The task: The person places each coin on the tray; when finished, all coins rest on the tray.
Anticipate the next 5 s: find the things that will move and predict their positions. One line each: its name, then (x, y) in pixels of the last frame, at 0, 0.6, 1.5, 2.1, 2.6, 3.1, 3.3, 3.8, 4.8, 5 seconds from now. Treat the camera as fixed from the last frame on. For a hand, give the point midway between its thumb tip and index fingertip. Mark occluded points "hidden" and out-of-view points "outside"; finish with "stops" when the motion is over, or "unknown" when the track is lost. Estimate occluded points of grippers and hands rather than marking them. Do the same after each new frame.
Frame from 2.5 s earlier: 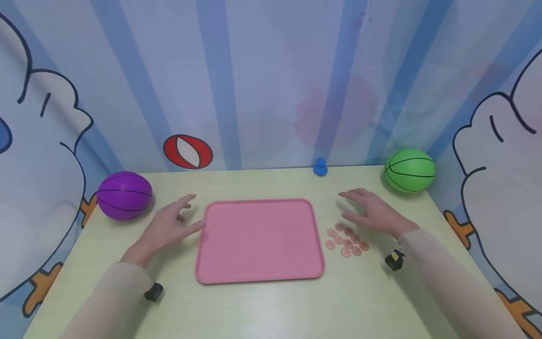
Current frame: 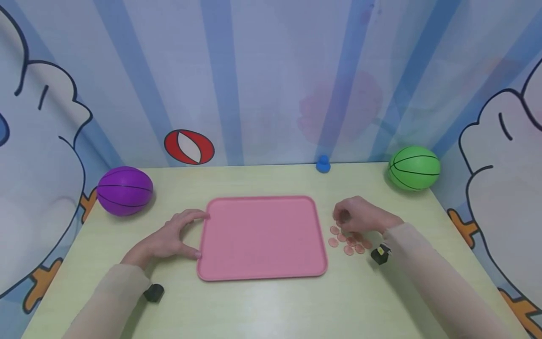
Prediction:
small copper coin: (340, 224) (339, 223) (340, 223) (340, 222) (340, 220) (322, 213) (308, 211) (277, 213) (247, 216) (247, 216)
right hand: (334, 221) (334, 222) (335, 220) (332, 219) (332, 218) (315, 211) (302, 210) (274, 212) (245, 213) (246, 213)

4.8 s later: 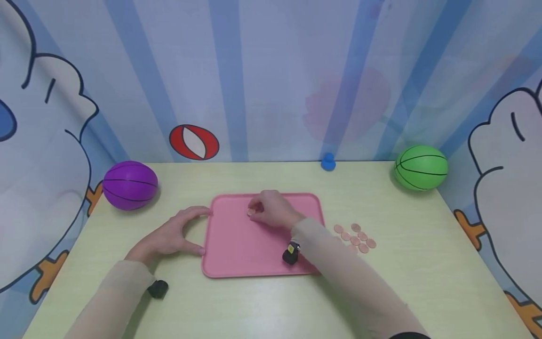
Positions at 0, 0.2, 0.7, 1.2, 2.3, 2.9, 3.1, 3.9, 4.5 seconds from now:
right hand: (249, 210) (250, 210) (250, 210) (250, 211) (287, 211) (318, 210) (326, 211) (333, 220) (330, 224)

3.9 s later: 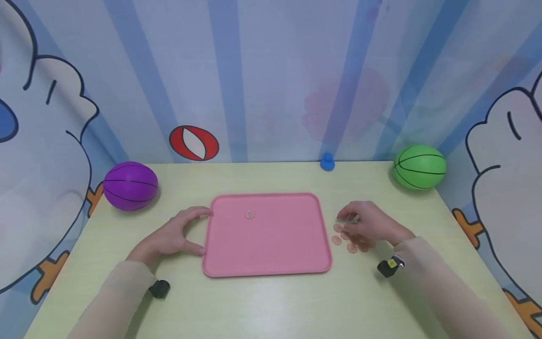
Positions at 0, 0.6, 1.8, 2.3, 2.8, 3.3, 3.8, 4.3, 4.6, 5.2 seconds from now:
small copper coin: (338, 228) (338, 228) (335, 225) (334, 224) (335, 223) (335, 223) (336, 223) (337, 223) (338, 223) (332, 218)

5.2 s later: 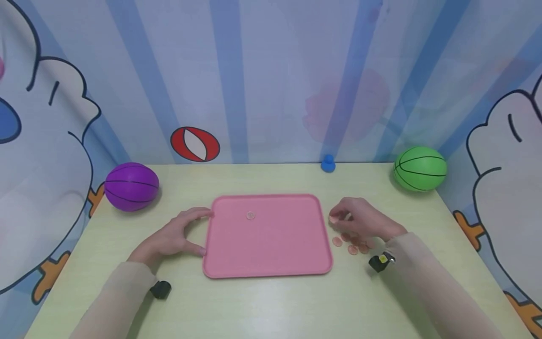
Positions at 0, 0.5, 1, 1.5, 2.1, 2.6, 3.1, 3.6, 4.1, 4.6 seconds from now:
small copper coin: (333, 219) (314, 215) (295, 215) (281, 216) (271, 217) (266, 217) stops
right hand: (325, 218) (307, 213) (291, 212) (278, 213) (269, 215) (264, 215) stops

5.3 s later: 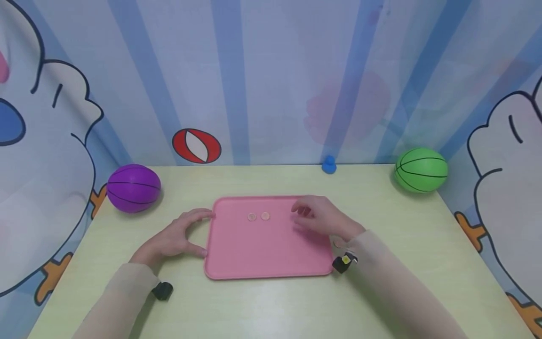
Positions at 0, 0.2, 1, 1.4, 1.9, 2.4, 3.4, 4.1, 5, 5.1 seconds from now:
right hand: (290, 212) (298, 210) (326, 212) (342, 218) (345, 222) stops

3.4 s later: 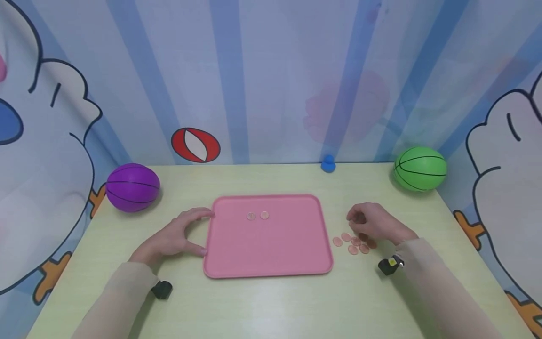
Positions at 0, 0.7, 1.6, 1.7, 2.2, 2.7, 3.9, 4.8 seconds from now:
small copper coin: (351, 224) (351, 223) (353, 223) (354, 224) (347, 223) (326, 215) (284, 216) (278, 215)
right hand: (342, 219) (342, 220) (345, 220) (345, 220) (340, 218) (319, 211) (281, 214) (277, 211)

